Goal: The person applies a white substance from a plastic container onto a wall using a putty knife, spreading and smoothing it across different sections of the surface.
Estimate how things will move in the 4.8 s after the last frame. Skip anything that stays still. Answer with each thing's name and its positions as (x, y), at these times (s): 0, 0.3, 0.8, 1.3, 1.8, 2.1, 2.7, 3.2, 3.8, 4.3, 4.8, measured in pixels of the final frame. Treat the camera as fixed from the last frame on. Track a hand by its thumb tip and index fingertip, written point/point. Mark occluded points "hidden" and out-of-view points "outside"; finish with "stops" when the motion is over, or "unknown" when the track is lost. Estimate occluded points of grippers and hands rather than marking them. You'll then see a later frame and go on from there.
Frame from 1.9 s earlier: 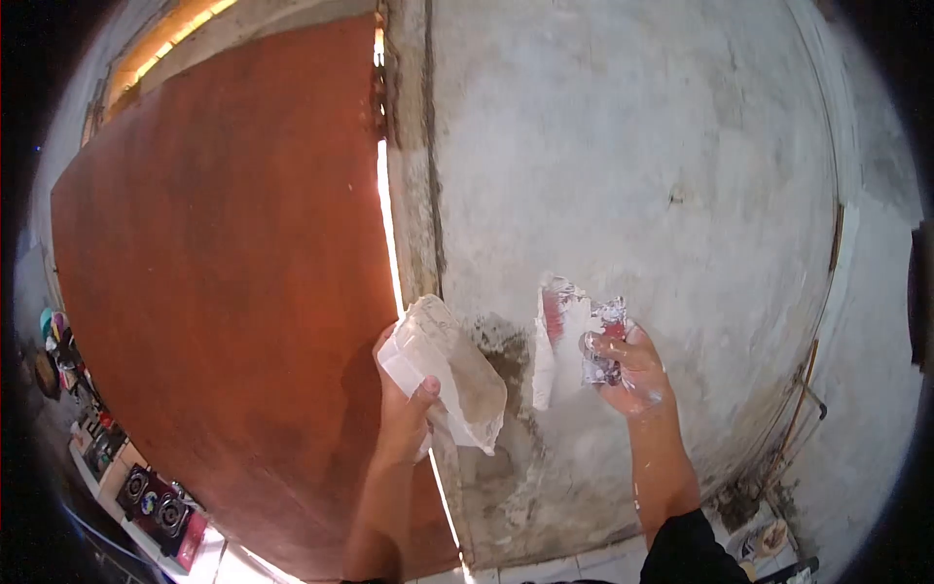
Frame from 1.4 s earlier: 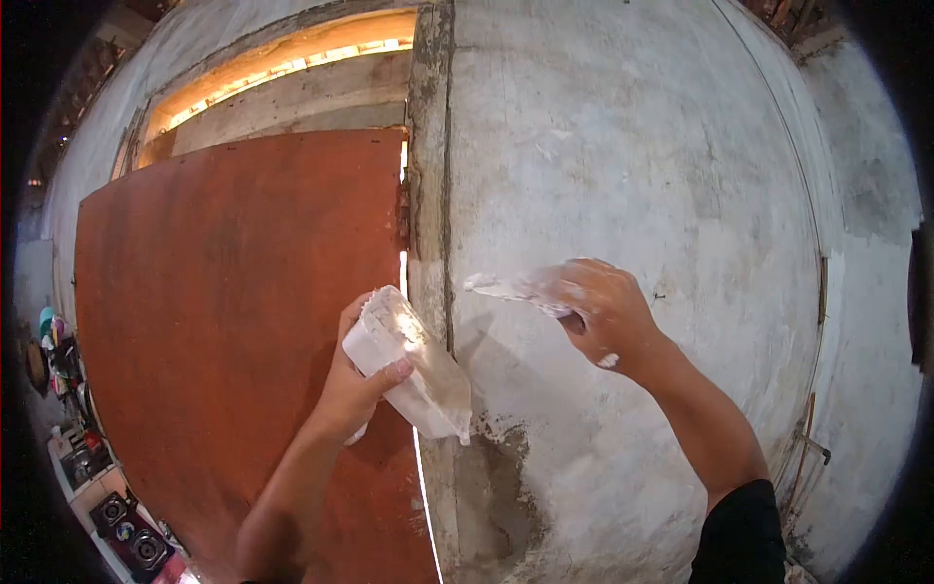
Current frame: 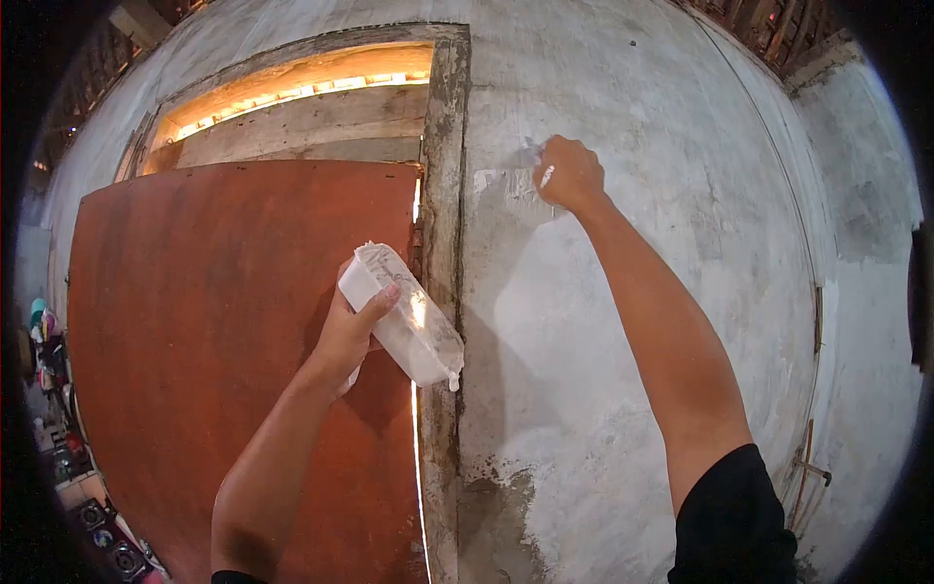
white plastic putty container: (403, 315) (399, 313) (400, 319) (391, 350) (383, 426) (378, 452) (384, 471) (393, 499) (394, 487) (408, 479) (429, 484)
putty knife with red markings: (534, 158) (495, 197) (523, 227) (521, 320) (528, 454) (568, 393) (545, 439) (617, 440) (560, 468) (554, 481) (570, 418)
left hand: (394, 288)/(373, 258) (381, 279)/(365, 259) (383, 287)/(367, 267) (365, 322)/(370, 303) (347, 404)/(352, 385) (345, 434)/(348, 414) (351, 460)/(355, 433) (363, 498)/(369, 459) (360, 482)/(369, 454) (380, 473)/(377, 449) (405, 480)/(397, 452)
right hand: (550, 174)/(553, 167) (526, 225)/(524, 222) (553, 236)/(532, 226) (555, 343)/(544, 334) (533, 478)/(518, 456) (582, 415)/(578, 397) (553, 446)/(559, 441) (613, 446)/(623, 442) (563, 494)/(549, 480) (544, 506)/(539, 486) (581, 437)/(573, 421)

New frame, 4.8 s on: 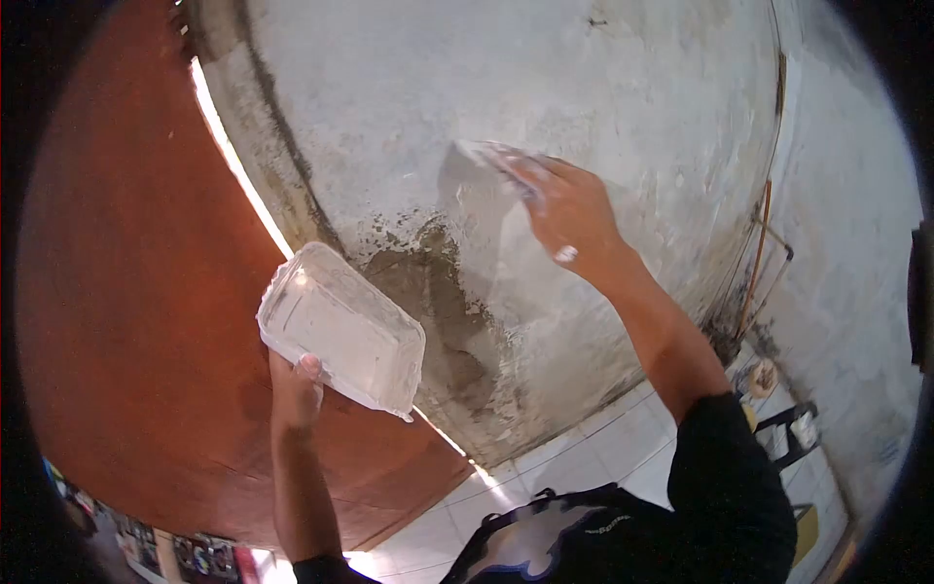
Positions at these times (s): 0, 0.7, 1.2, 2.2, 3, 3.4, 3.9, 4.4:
white plastic putty container: (343, 330) (332, 335) (370, 366) (411, 383) (433, 391) (450, 403) (460, 424) (458, 429)
putty knife with red markings: (501, 164) (529, 208) (537, 300) (553, 268) (562, 353) (567, 369) (531, 399) (562, 353)
left hand: (307, 358)/(291, 301) (294, 364)/(283, 314) (336, 392)/(323, 344) (381, 404)/(367, 362) (413, 412)/(392, 358) (431, 412)/(409, 379) (442, 431)/(424, 403) (440, 430)/(423, 405)
right hand: (526, 189)/(506, 166) (543, 243)/(526, 214) (555, 319)/(545, 294) (570, 294)/(555, 268) (567, 361)/(562, 345) (573, 370)/(569, 375) (534, 421)/(533, 405) (555, 363)/(556, 360)

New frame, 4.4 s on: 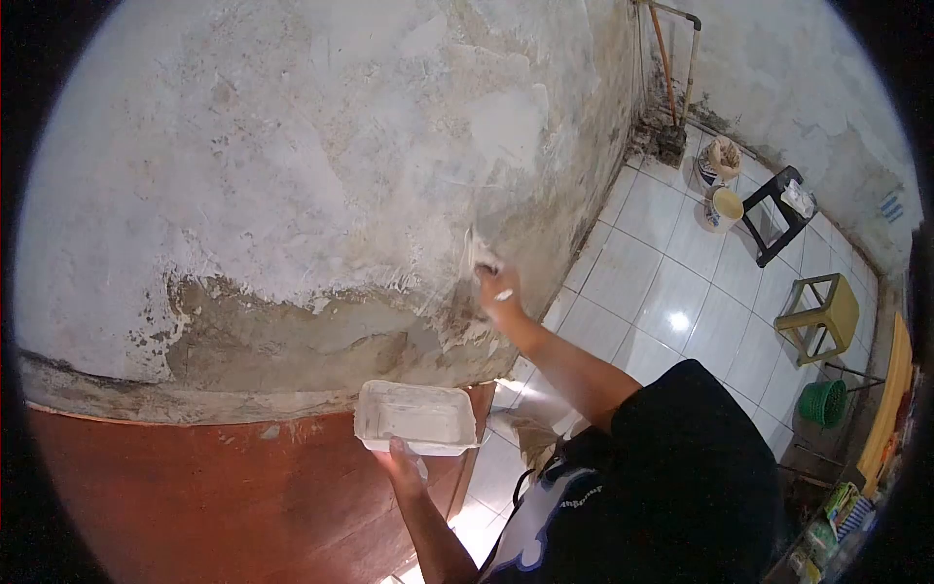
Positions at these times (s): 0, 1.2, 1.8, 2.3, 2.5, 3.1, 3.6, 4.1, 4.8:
white plastic putty container: (416, 418) (420, 427) (399, 407) (420, 393) (424, 394) (420, 383) (402, 402) (397, 356) (359, 318)
putty knife with red markings: (480, 257) (510, 277) (457, 329) (428, 343) (425, 338) (462, 379) (484, 403) (480, 402) (500, 344)
left hand: (394, 435)/(368, 414) (402, 448)/(383, 430) (361, 432)/(364, 401) (400, 400)/(379, 353) (417, 396)/(384, 344) (403, 396)/(381, 343) (406, 456)/(365, 347) (375, 424)/(361, 333) (304, 397)/(312, 302)
right hand: (478, 273)/(478, 268) (516, 286)/(512, 275) (471, 327)/(470, 316) (457, 355)/(448, 330) (448, 353)/(431, 320) (472, 389)/(478, 367) (477, 408)/(490, 383) (473, 400)/(475, 387) (513, 351)/(514, 338)

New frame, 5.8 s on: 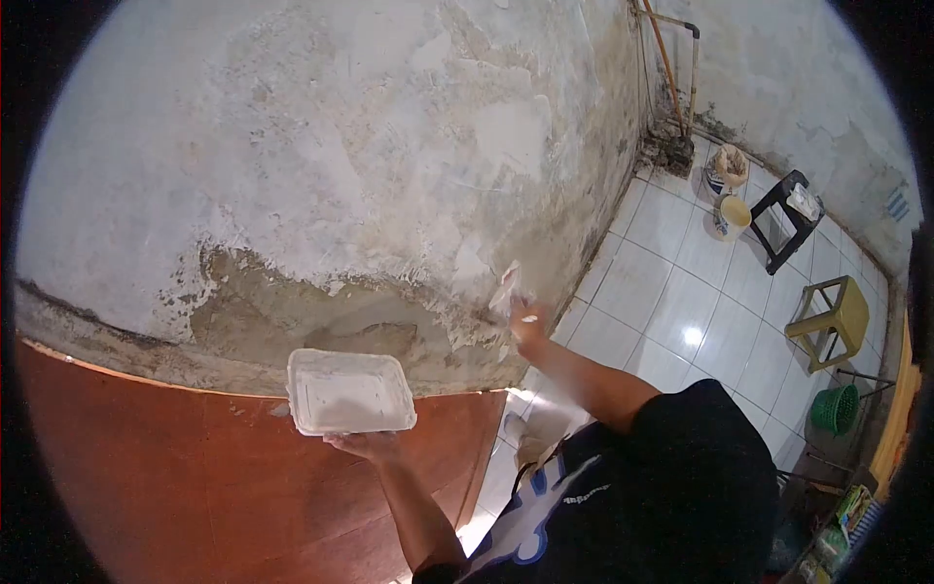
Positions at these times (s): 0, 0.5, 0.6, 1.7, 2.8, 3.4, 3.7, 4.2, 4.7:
white plastic putty container: (350, 393) (418, 369) (422, 364) (392, 418) (407, 420) (411, 424) (417, 414) (419, 411) (426, 412)
putty knife with red markings: (508, 289) (502, 304) (510, 297) (467, 297) (474, 315) (475, 305) (524, 310) (466, 304) (521, 297)
left hand: (343, 440)/(319, 408) (384, 411)/(382, 369) (388, 404)/(386, 364) (362, 448)/(366, 412) (377, 447)/(381, 414) (385, 450)/(388, 420) (386, 438)/(390, 407) (385, 432)/(390, 401) (396, 432)/(402, 404)
right hand: (506, 301)/(508, 302) (510, 324)/(510, 325) (521, 315)/(520, 316) (466, 327)/(463, 306) (489, 341)/(469, 322) (477, 334)/(473, 309) (525, 335)/(521, 327) (480, 328)/(464, 306) (509, 301)/(513, 300)

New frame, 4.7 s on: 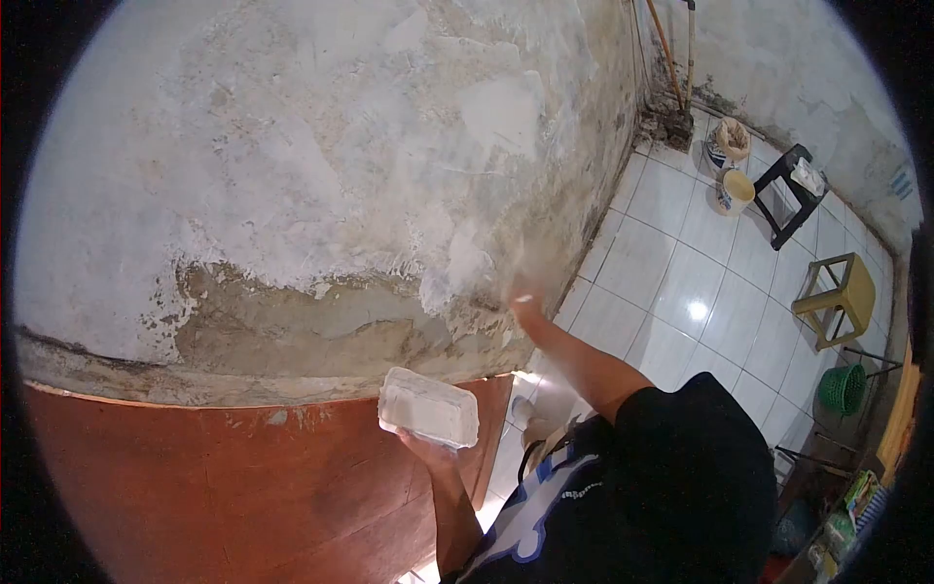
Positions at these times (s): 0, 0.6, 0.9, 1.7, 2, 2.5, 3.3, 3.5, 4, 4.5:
white plastic putty container: (428, 409) (425, 410) (423, 413) (416, 420) (418, 406) (413, 428) (411, 429) (411, 425) (404, 430) (404, 432)
putty knife with red markings: (521, 282) (538, 294) (495, 257) (442, 302) (481, 307) (445, 306) (443, 317) (497, 302) (448, 306) (465, 278)
right hand: (509, 287)/(513, 285) (524, 308)/(526, 303) (491, 268)/(493, 262) (452, 337)/(440, 314) (500, 328)/(489, 311) (447, 317)/(443, 308) (466, 345)/(453, 333) (513, 317)/(508, 306) (466, 337)/(460, 322) (472, 293)/(473, 283)

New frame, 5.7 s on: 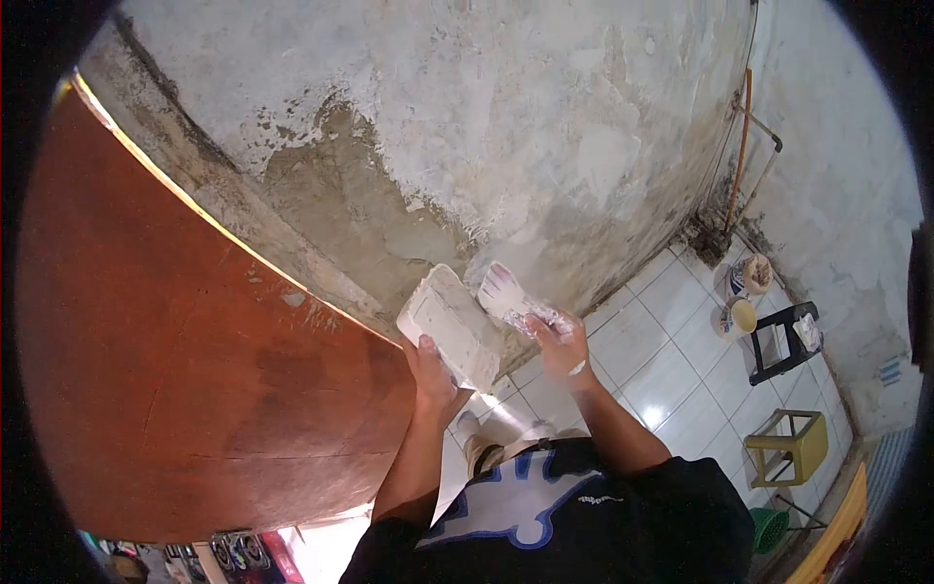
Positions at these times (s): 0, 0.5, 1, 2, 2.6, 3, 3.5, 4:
white plastic putty container: (451, 328) (448, 314) (441, 305) (426, 337) (416, 353) (406, 360) (418, 341) (403, 344)
putty knife with red markings: (514, 302) (498, 311) (567, 273) (564, 293) (536, 318) (540, 284) (485, 281) (480, 287)
left hand: (419, 333)/(419, 310) (417, 307)/(415, 286) (417, 326)/(402, 287) (407, 358)/(383, 321) (399, 371)/(372, 337) (383, 371)/(362, 342) (397, 358)/(378, 324) (376, 356)/(363, 332)
right hand: (532, 322)/(524, 311) (519, 343)/(503, 318) (585, 287)/(578, 272) (561, 288)/(559, 287) (528, 334)/(530, 331) (539, 271)/(542, 273) (490, 319)/(486, 297) (480, 319)/(480, 301)

